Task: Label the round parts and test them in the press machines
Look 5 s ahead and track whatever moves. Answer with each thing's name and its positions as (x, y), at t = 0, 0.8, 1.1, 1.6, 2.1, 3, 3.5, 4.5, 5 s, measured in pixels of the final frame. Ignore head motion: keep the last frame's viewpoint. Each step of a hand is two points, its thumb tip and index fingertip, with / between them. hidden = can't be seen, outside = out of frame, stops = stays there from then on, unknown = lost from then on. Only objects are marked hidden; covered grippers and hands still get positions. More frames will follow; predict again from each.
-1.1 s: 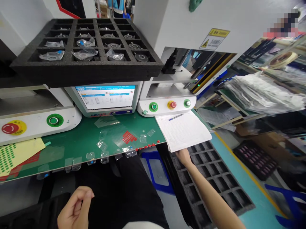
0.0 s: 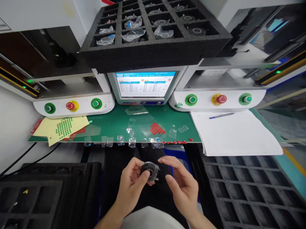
round black and silver watch case: (150, 172) (149, 170) (147, 168) (147, 166) (151, 167) (153, 171) stops
clear protective film: (151, 173) (150, 171) (147, 169) (148, 167) (151, 167) (153, 173) (155, 174) (156, 174) (158, 177)
left hand: (149, 170)/(148, 172) (148, 166)/(151, 163) (150, 168)/(150, 165) (147, 165)/(150, 160) (150, 168)/(152, 157) (151, 180)/(155, 160) (151, 182)/(157, 162) (151, 180)/(155, 162) (151, 177)/(158, 162)
right hand: (167, 174)/(163, 164) (164, 181)/(158, 176) (158, 171)/(157, 170) (157, 168)/(156, 166) (158, 170)/(156, 172) (159, 176)/(156, 175) (159, 177)/(157, 180) (161, 176)/(160, 181) (164, 172)/(166, 178)

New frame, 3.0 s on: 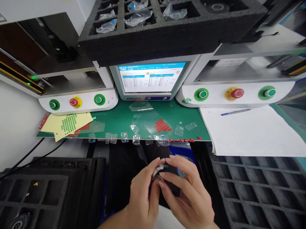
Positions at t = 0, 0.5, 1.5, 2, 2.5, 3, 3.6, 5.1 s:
round black and silver watch case: (159, 172) (160, 174) (161, 173) (160, 173) (154, 170) (156, 172) (153, 168) (154, 172)
clear protective film: (158, 174) (160, 175) (161, 175) (164, 178) (158, 175) (161, 176) (158, 171) (157, 175)
left hand: (156, 180)/(161, 161) (156, 182)/(163, 162) (156, 181)/(161, 162) (156, 177)/(164, 162) (152, 173)/(156, 159) (157, 175)/(159, 161) (153, 170)/(156, 159) (152, 174)/(157, 161)
right hand: (165, 178)/(162, 176) (165, 178)/(162, 182) (167, 178)/(166, 183) (170, 172)/(172, 179) (163, 173)/(168, 160) (164, 171)/(167, 170) (169, 175)/(172, 178) (159, 171)/(163, 165)

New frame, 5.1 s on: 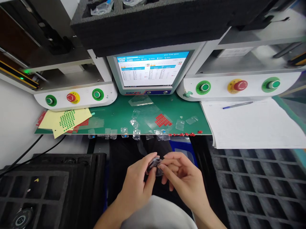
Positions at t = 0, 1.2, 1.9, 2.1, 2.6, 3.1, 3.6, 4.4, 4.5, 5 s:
round black and silver watch case: (155, 166) (151, 167) (144, 156) (144, 155) (146, 156) (143, 154) (142, 154) (141, 155) (144, 156) (153, 163)
clear protective film: (158, 169) (155, 170) (165, 129) (166, 122) (169, 108) stops
small red sticker: hidden hidden hidden hidden hidden hidden hidden (164, 122) (159, 135) (164, 142)
left hand: (153, 169)/(157, 155) (149, 164)/(155, 155) (143, 152)/(148, 150) (144, 150)/(149, 149) (146, 151)/(150, 149) (142, 148)/(147, 147) (141, 149)/(146, 147) (142, 155)/(143, 145) (144, 159)/(145, 147) (153, 167)/(157, 161)
right hand: (160, 165)/(164, 160) (158, 171)/(162, 164) (171, 106)/(171, 107) (174, 104)/(175, 104) (158, 117)/(157, 120) (157, 118)/(157, 120) (157, 117)/(156, 119) (165, 120)/(164, 121) (163, 139)/(164, 131) (159, 163)/(165, 144)

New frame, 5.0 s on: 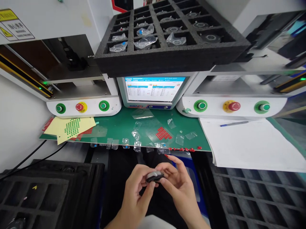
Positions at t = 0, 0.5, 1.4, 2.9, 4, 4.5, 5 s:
round black and silver watch case: (154, 176) (162, 200) (153, 189) (158, 192) (150, 184) (154, 187) (158, 188)
small red sticker: (165, 155) (162, 166) hidden hidden (153, 180) hidden hidden
left hand: (154, 180)/(158, 174) (155, 203)/(159, 194) (155, 202)/(150, 173) (162, 215)/(157, 177) (153, 180)/(156, 187) (156, 189)/(163, 191) (159, 189)/(165, 189)
right hand: (160, 177)/(167, 158) (165, 198)/(164, 168) (160, 196)/(161, 203) (162, 194)/(163, 181) (160, 180)/(153, 171) (159, 182)/(153, 179) (161, 182)/(156, 182)

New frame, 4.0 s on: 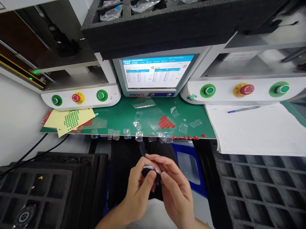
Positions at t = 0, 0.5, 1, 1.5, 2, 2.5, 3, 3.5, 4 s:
round black and silver watch case: (152, 174) (156, 177) (160, 177) (162, 179) (163, 183) (163, 187) (164, 187) (161, 177) (155, 118)
small red sticker: (155, 170) hidden hidden hidden (162, 173) hidden hidden hidden hidden
left hand: (155, 170)/(158, 176) (159, 178)/(166, 180) (162, 178)/(168, 178) (165, 181)/(170, 179) (160, 174)/(169, 185) (159, 165)/(168, 187) (163, 168)/(169, 186) (161, 163)/(165, 180) (150, 157)/(154, 161)
right hand: (163, 170)/(155, 161) (162, 172)/(155, 169) (164, 171)/(159, 171) (169, 173)/(165, 176) (175, 201)/(173, 168) (164, 200)/(183, 184) (165, 199)/(180, 194) (161, 189)/(176, 180) (153, 125)/(156, 119)

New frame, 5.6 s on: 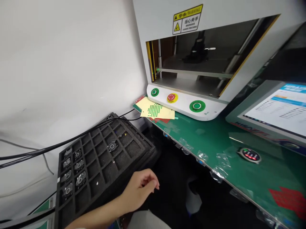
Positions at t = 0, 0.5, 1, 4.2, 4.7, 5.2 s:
left hand: (157, 179)/(157, 187) (144, 160)/(147, 162) (249, 223)/outside unknown

